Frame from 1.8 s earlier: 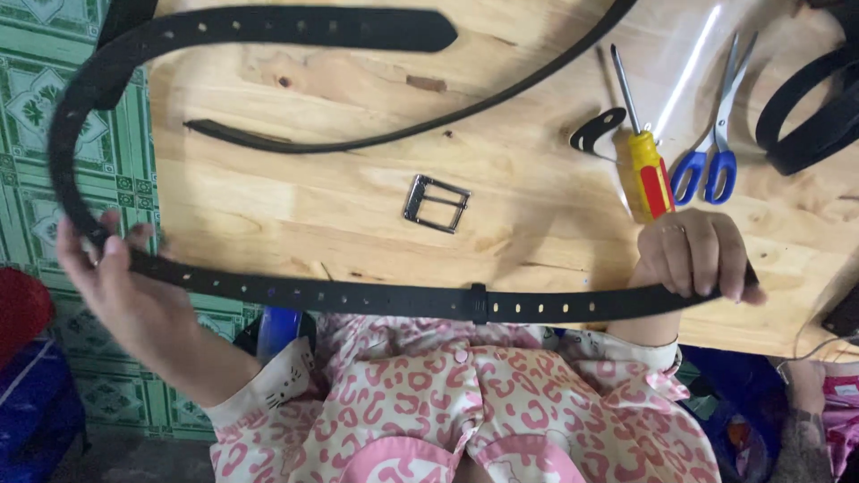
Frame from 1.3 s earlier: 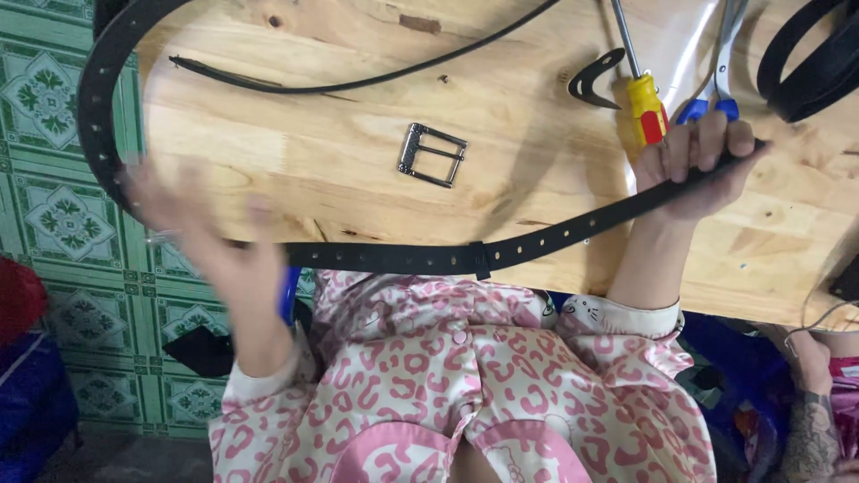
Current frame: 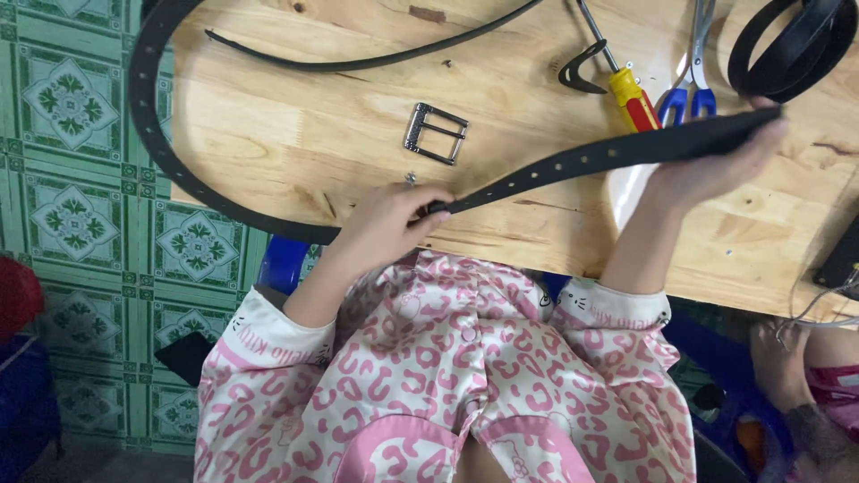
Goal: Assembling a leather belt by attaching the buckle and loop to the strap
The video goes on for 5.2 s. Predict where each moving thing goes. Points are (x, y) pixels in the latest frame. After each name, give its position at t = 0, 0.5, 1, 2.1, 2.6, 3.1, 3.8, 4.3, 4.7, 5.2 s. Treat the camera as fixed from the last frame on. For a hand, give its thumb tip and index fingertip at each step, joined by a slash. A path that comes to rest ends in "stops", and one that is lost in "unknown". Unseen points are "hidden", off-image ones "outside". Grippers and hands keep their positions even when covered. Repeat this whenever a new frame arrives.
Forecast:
black perforated belt strap: (289, 229) (416, 218) (403, 184) (529, 260) (559, 261) (508, 211) (506, 197) stops
small black belt loop: (435, 209) hidden hidden hidden hidden hidden (468, 243) (574, 202) (512, 224) (518, 230)
left hand: (448, 215)/(451, 200) (394, 222)/(403, 211) (385, 189)/(377, 181) (330, 77)/(356, 84) (71, 133)/(84, 116) unknown

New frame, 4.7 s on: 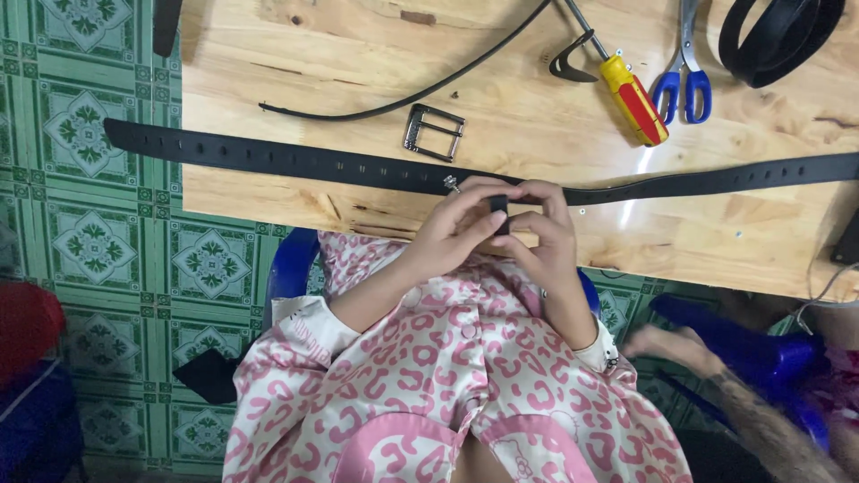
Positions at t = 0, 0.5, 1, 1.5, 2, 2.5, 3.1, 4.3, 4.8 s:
black perforated belt strap: (497, 184) (497, 184) (479, 184) (508, 177) (508, 177) (508, 177) (508, 177) (503, 212) (406, 221)
small black belt loop: (499, 215) (506, 220) (623, 195) (593, 194) (537, 233) (526, 257) (529, 262) (721, 221) (585, 173)
left hand: (506, 223)/(521, 194) (491, 219)/(488, 214) (553, 202)/(566, 178) (521, 200)/(541, 196) (515, 259)/(524, 234) (510, 268)/(514, 253) (501, 264)/(511, 257) (516, 216)/(517, 205) (395, 207)/(365, 222)
right hand: (493, 240)/(508, 230) (539, 226)/(518, 237) (662, 208)/(627, 201) (627, 198)/(582, 184) (578, 222)/(520, 209) (577, 261)/(510, 241) (532, 298)/(544, 251) (738, 240)/(741, 210) (578, 183)/(592, 159)

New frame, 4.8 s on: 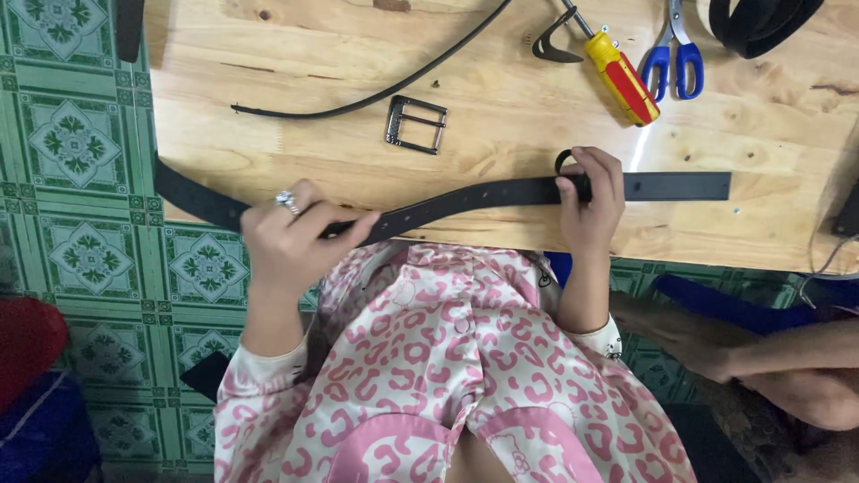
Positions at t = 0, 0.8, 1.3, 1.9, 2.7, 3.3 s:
black perforated belt strap: (389, 224) (370, 193) (321, 202) (330, 200) (318, 209) (323, 207)
small black belt loop: (572, 165) (671, 185) (554, 194) (574, 235) (500, 237) (489, 232)
left hand: (374, 212)/(345, 229) (322, 165)/(294, 170) (465, 211)/(449, 186) (471, 231)/(464, 188) (471, 240)/(464, 201) (510, 245)/(514, 191)
right hand: (564, 176)/(579, 150) (678, 180)/(686, 162) (559, 195)/(562, 175) (570, 245)/(608, 198) (493, 261)/(528, 215) (538, 217)/(566, 207)

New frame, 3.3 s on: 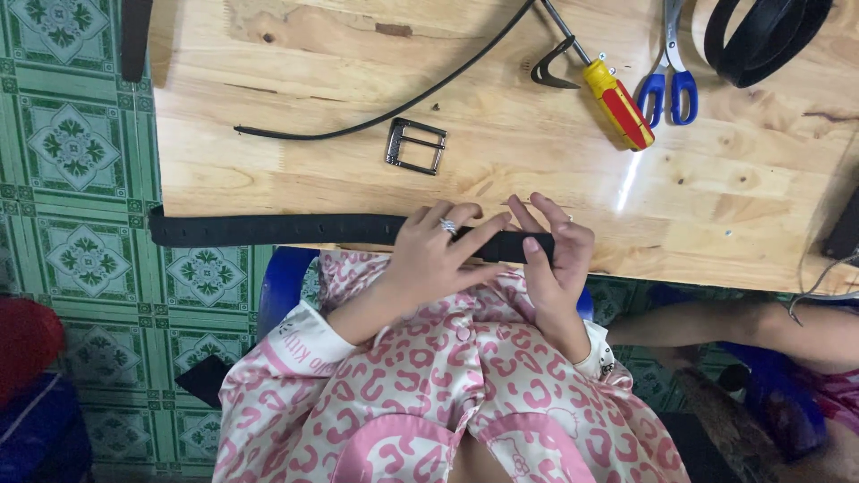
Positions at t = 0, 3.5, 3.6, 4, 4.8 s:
black perforated belt strap: (322, 228) (435, 161) (435, 160) (440, 179) (504, 222)
small black belt loop: (486, 246) (671, 245) stops
left hand: (505, 269)/(510, 218) (10, 155)/outside (15, 153)/outside (33, 167)/(4, 194) (471, 238)/(501, 251)

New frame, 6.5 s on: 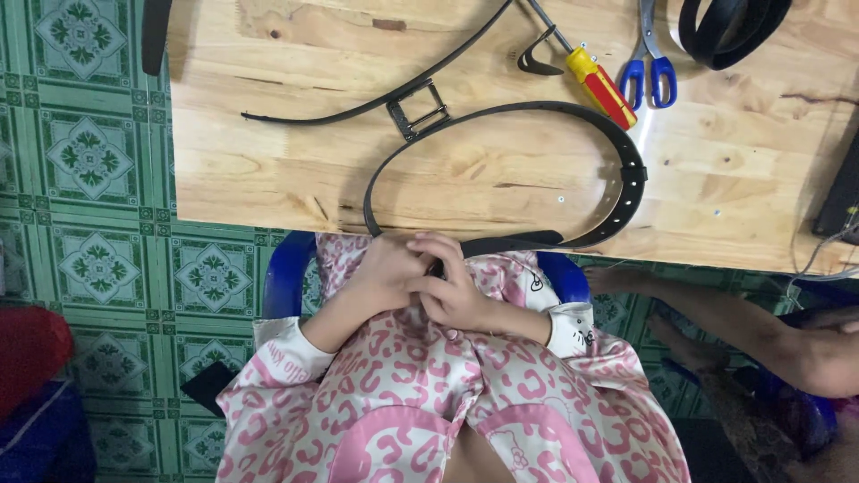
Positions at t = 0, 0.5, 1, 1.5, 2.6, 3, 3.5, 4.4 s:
black perforated belt strap: (497, 110) (498, 98) (503, 103) (502, 155) (502, 137) (495, 137) (504, 131) (478, 135)
left hand: (431, 266)/(416, 276) (441, 273)/(464, 263) (439, 291)/(460, 261) (455, 290)/(445, 266) (465, 294)/(467, 248) (419, 197)/(418, 164) (427, 270)/(404, 197) (445, 281)/(453, 249)
right hand: (415, 285)/(400, 287) (553, 264)/(565, 216) (601, 241)/(596, 237) (640, 255)/(636, 257) (492, 303)/(486, 297) (511, 276)/(504, 268) (567, 255)/(566, 270) (516, 284)/(498, 277)

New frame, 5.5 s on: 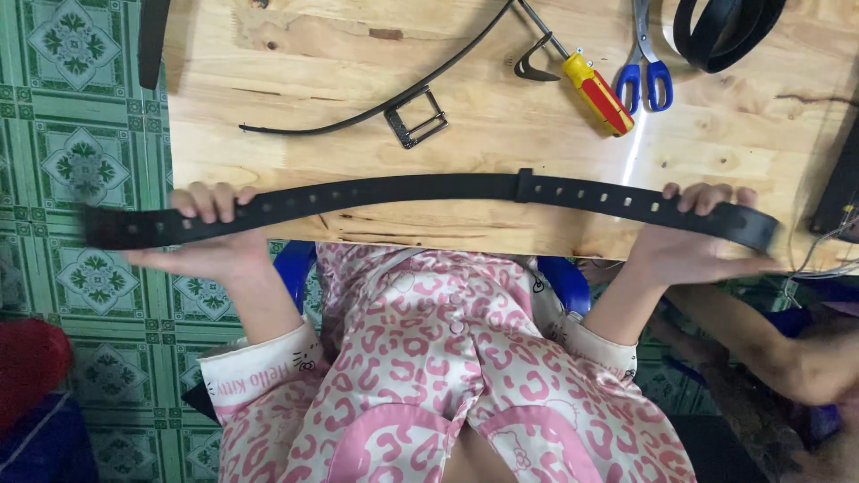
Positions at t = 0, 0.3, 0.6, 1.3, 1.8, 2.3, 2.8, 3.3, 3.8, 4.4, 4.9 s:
black perforated belt strap: (403, 188) (364, 199) (360, 204) (368, 176) (370, 176) (363, 215) (377, 192) (375, 192) (395, 193) (368, 202) (357, 204)
small black belt loop: (523, 185) (523, 185) (523, 185) (523, 185) (523, 185) (523, 185) (523, 185) (523, 185) (445, 195) (464, 212) (387, 208)
left hand: (126, 254)/(195, 220) (58, 271)/(95, 207) (20, 257)/(45, 249) (132, 24)/(193, 79) (128, 56)/(181, 118) (53, 186)/(98, 185) (146, 171)/(172, 159) (356, 220)/(331, 175) (442, 217)/(437, 185) (474, 234)/(467, 196) (401, 225)/(391, 191)
right hand: (768, 259)/(735, 200) (702, 189)/(688, 189) (672, 192)/(672, 185) (660, 198)/(657, 192) (661, 197)/(655, 193) (667, 198)/(647, 186) (634, 189)/(618, 180) (632, 189)/(617, 177) (639, 197)/(620, 187) (567, 217)/(556, 213) (663, 207)/(644, 203)

